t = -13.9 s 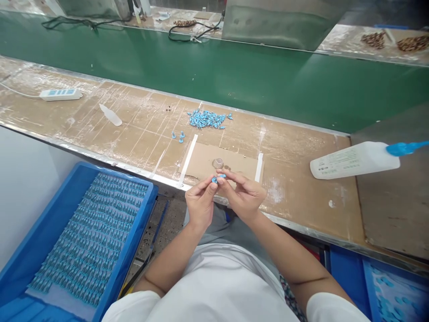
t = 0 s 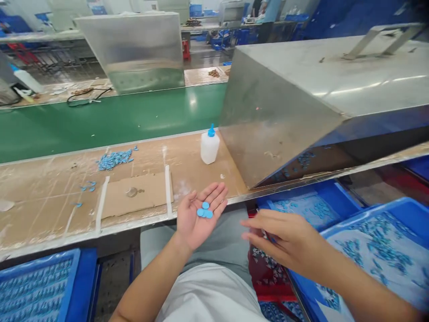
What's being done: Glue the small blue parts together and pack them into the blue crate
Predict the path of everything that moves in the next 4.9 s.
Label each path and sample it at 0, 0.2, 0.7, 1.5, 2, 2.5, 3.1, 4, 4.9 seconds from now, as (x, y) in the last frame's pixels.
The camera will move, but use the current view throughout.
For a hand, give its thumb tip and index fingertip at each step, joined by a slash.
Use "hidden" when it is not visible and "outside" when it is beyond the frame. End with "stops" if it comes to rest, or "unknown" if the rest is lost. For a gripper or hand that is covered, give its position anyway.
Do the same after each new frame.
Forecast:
handful of blue discs: (204, 211) (187, 213) (122, 232) (113, 233) (100, 240) (93, 240) (86, 241) (97, 250) (104, 246)
small blue disc: hidden hidden (131, 220) (115, 208) (112, 225) (104, 229) (93, 228) (101, 227) (107, 224)
small blue stem piece: hidden hidden hidden hidden hidden hidden (130, 162) (134, 162) (145, 180)
left hand: (199, 190)/(216, 184) (184, 193)/(199, 186) (128, 219)/(128, 213) (112, 216)/(106, 218) (103, 229)/(122, 215) (96, 234)/(111, 220) (91, 230)/(96, 221) (99, 229)/(101, 223) (104, 226)/(106, 221)
right hand: (254, 230)/(251, 214) (194, 222)/(189, 213) (125, 228)/(130, 224) (109, 214)/(118, 208) (103, 227)/(120, 203) (98, 228)/(114, 211) (129, 165)/(129, 160) (130, 163)/(135, 162) (146, 183)/(147, 183)

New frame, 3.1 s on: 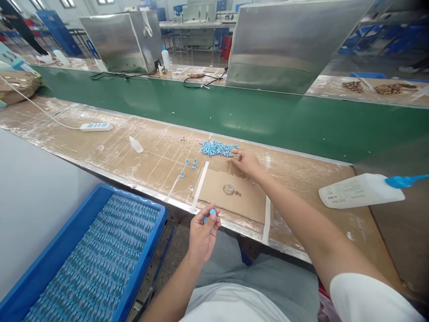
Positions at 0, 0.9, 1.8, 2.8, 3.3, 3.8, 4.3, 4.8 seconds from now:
handful of blue discs: (206, 220) (205, 231) (210, 231) (215, 226) (216, 226) (216, 223) (223, 235) hidden
small blue disc: (212, 212) (211, 211) (215, 211) (220, 207) (220, 206) (220, 202) (228, 212) (226, 215)
small blue stem piece: (231, 156) (235, 157) (247, 183) (235, 183) (233, 186) (241, 184) (237, 211) (234, 213)
left hand: (215, 214)/(212, 205) (210, 213)/(209, 206) (214, 213)/(213, 207) (218, 207)/(218, 204) (219, 209)/(219, 205) (218, 204)/(218, 199) (225, 212)/(229, 208) (225, 215)/(227, 211)
right hand: (231, 159)/(231, 153) (233, 157)/(233, 157) (249, 187)/(246, 186) (237, 186)/(233, 182) (235, 188)/(231, 186) (243, 186)/(243, 180) (238, 216)/(242, 208) (238, 219)/(240, 211)

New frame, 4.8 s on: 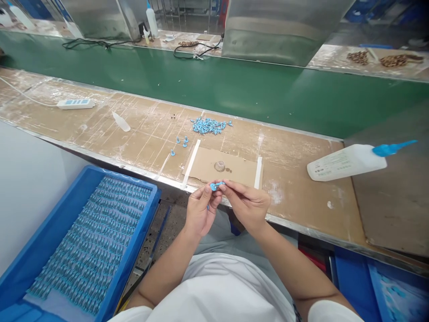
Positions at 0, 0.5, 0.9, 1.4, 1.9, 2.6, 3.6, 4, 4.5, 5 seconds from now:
handful of blue discs: hidden hidden hidden hidden hidden hidden (201, 215) (184, 216) (162, 214) (160, 212)
small blue disc: (213, 187) (214, 187) (213, 187) (215, 193) (216, 195) (219, 202) (218, 212) (197, 212) (171, 207) (172, 169)
small blue stem piece: (221, 184) (221, 184) (219, 184) (221, 191) (226, 193) (229, 199) (225, 202) (203, 201) (177, 198) (175, 165)
left hand: (212, 186)/(215, 183) (212, 185)/(214, 183) (212, 186)/(212, 183) (213, 193)/(217, 187) (217, 196)/(218, 189) (219, 201)/(220, 194) (219, 211)/(214, 207) (199, 212)/(195, 209) (171, 206)/(172, 202) (158, 192)/(167, 190)
right hand: (224, 189)/(226, 181) (223, 191)/(225, 182) (221, 191)/(222, 182) (220, 196)/(228, 178) (221, 198)/(227, 189) (223, 204)/(229, 198) (221, 212)/(223, 188) (197, 210)/(200, 194) (169, 207)/(175, 191) (173, 165)/(179, 159)

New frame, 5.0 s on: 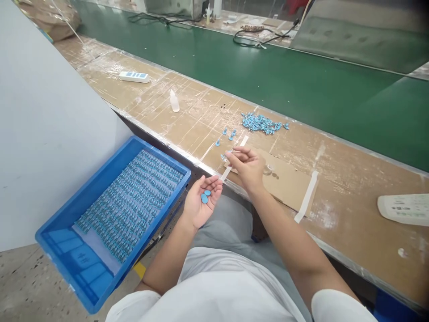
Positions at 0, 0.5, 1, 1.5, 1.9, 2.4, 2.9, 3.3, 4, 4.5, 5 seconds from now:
handful of blue discs: (205, 196) (199, 191) (201, 188) (214, 190) (221, 193) (224, 191) (227, 190) hidden hidden (235, 192) hidden
small blue disc: (224, 157) (223, 145) stops
small blue stem piece: (228, 154) (224, 143) stops
small blue disc: hidden hidden hidden (215, 186) (224, 190) (238, 192) (228, 180) (227, 179) (229, 181) (239, 182) (247, 185)
small blue stem piece: (286, 126) (286, 126) (286, 126) (286, 126) (286, 126) (286, 126) (286, 126) (287, 124) (292, 112) (296, 151) (295, 153)
left hand: (206, 177)/(215, 177) (197, 174)/(208, 169) (198, 173)/(208, 167) (211, 175)/(221, 174) (220, 180)/(227, 179) (239, 193)/(241, 185) (226, 179)/(227, 173) (228, 183)/(225, 174) (229, 183)/(226, 176) (239, 183)/(237, 177) (246, 188)/(245, 180)
right hand: (228, 153)/(232, 149) (224, 146)/(225, 142) (229, 148)/(230, 144) (219, 199)/(214, 191) (229, 197)/(229, 187) (243, 190)/(242, 184) (283, 153)/(283, 150) (289, 122)/(290, 129) (294, 114)/(290, 116) (300, 151)/(295, 152) (293, 156)/(292, 151)

